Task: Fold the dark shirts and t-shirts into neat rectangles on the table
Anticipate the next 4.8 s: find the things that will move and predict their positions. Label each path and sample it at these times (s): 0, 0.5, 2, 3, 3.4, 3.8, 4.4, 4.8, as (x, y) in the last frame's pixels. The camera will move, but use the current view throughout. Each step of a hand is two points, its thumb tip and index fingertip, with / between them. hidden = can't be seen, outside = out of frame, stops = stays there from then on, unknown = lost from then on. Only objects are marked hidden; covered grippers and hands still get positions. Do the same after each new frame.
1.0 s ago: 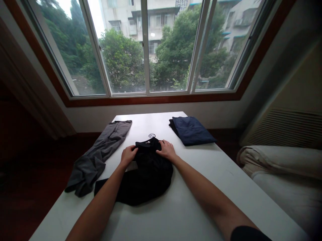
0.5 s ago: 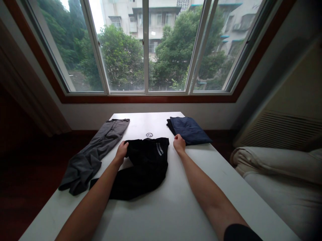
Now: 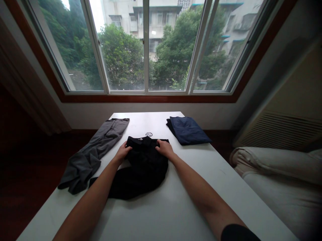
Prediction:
black polo shirt with striped sleeve: (143, 169) (144, 168) (159, 115) (162, 209) (150, 200) (150, 181) (148, 177) (148, 176)
left hand: (133, 148)/(133, 142) (132, 149)/(134, 134) (55, 39)/(55, 48) (52, 95)/(60, 88) (106, 155)/(110, 154) (115, 135)/(117, 135) (137, 145)/(134, 139) (137, 139)/(135, 134)
right hand: (158, 147)/(158, 144) (165, 140)/(162, 136) outside/(289, 5) (228, 96)/(226, 100) (184, 151)/(185, 152) (173, 134)/(174, 133) (153, 143)/(155, 138) (154, 139)/(155, 133)

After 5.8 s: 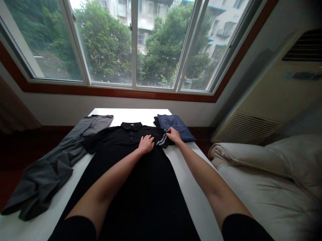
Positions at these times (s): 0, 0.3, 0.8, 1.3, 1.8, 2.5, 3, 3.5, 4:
left hand: (154, 142)/(154, 138) (160, 143)/(156, 135) (165, 145)/(158, 137) (171, 157)/(169, 149) (147, 145)/(147, 144) (153, 152)/(150, 142) (150, 150)/(148, 142) (153, 150)/(152, 141) (158, 141)/(159, 141)
right hand: (167, 133)/(168, 132) (163, 126)/(165, 125) (156, 127)/(158, 126) (154, 128)/(156, 127) (156, 128)/(153, 131) (147, 133)/(150, 128) (148, 136)/(151, 131) (161, 145)/(158, 142) (151, 154)/(149, 149)

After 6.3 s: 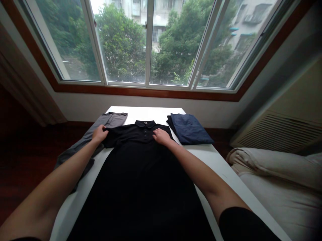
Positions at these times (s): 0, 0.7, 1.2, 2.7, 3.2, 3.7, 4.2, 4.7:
black polo shirt with striped sleeve: (143, 179) (135, 176) (140, 176) (136, 176) (133, 176) (133, 176) (133, 178) (140, 180)
left hand: (108, 131)/(107, 129) (122, 131)/(122, 127) (133, 136)/(136, 135) (114, 142)/(114, 140) (109, 141)/(111, 138) (120, 148)/(119, 141) (120, 149)/(118, 141) (129, 152)/(128, 143)
right hand: (153, 137)/(153, 133) (130, 131)/(126, 127) (140, 126)/(138, 127) (130, 130)/(127, 127) (128, 128)/(126, 126) (119, 134)/(121, 128) (117, 134)/(120, 128) (156, 126)/(156, 124)

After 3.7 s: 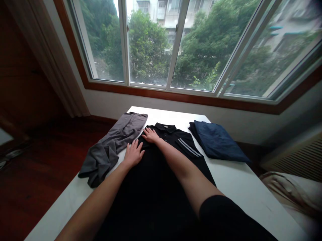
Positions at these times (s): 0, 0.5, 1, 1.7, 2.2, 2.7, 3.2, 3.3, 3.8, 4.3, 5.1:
black polo shirt with striped sleeve: (153, 183) (154, 184) (160, 188) (167, 185) (164, 183) (158, 184) (154, 184) (154, 183) (159, 175) (163, 171) (166, 171)
left hand: (144, 151)/(142, 143) (144, 152)/(141, 143) (154, 157)/(152, 147) outside outside outside outside outside outside/(213, 231) (205, 236)/(213, 209) (155, 130)/(156, 128)
right hand: (142, 136)/(143, 130) (140, 136)/(143, 130) (181, 133)/(180, 131) (187, 139)/(189, 133) (187, 133)/(186, 133) (176, 125)/(174, 124) (171, 129)/(168, 128) (170, 131)/(168, 129) (167, 133)/(169, 129) (172, 129)/(173, 125) (121, 233)/(124, 213)

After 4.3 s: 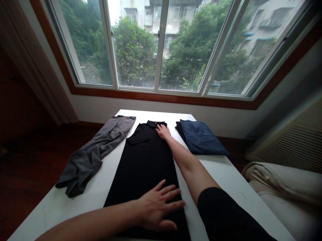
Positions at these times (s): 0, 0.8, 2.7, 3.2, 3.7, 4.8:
black polo shirt with striped sleeve: (146, 171) (149, 171) (156, 174) stops
left hand: (177, 229)/(186, 202) (141, 131)/(142, 129) (147, 124)/(146, 123) (147, 129)/(150, 129) unknown
right hand: (157, 129)/(158, 125) (95, 240)/(102, 219) (149, 228)/(139, 221) (149, 225)/(142, 225) (149, 230)/(141, 229) outside

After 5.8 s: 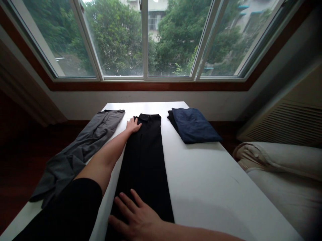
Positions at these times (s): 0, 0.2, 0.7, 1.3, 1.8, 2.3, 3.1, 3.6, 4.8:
black polo shirt with striped sleeve: (144, 170) (143, 170) (143, 171) (140, 184) (138, 187) (138, 192) hidden (148, 172) (148, 169)
left hand: (141, 124)/(137, 118) (143, 124)/(141, 118) (138, 123)/(139, 120) (107, 201)/(123, 189) (109, 239)/(124, 231) outside unknown
right hand: outside/(108, 217) outside/(108, 225) (139, 234)/(131, 207) outside/(157, 224) outside/(143, 235) outside unknown

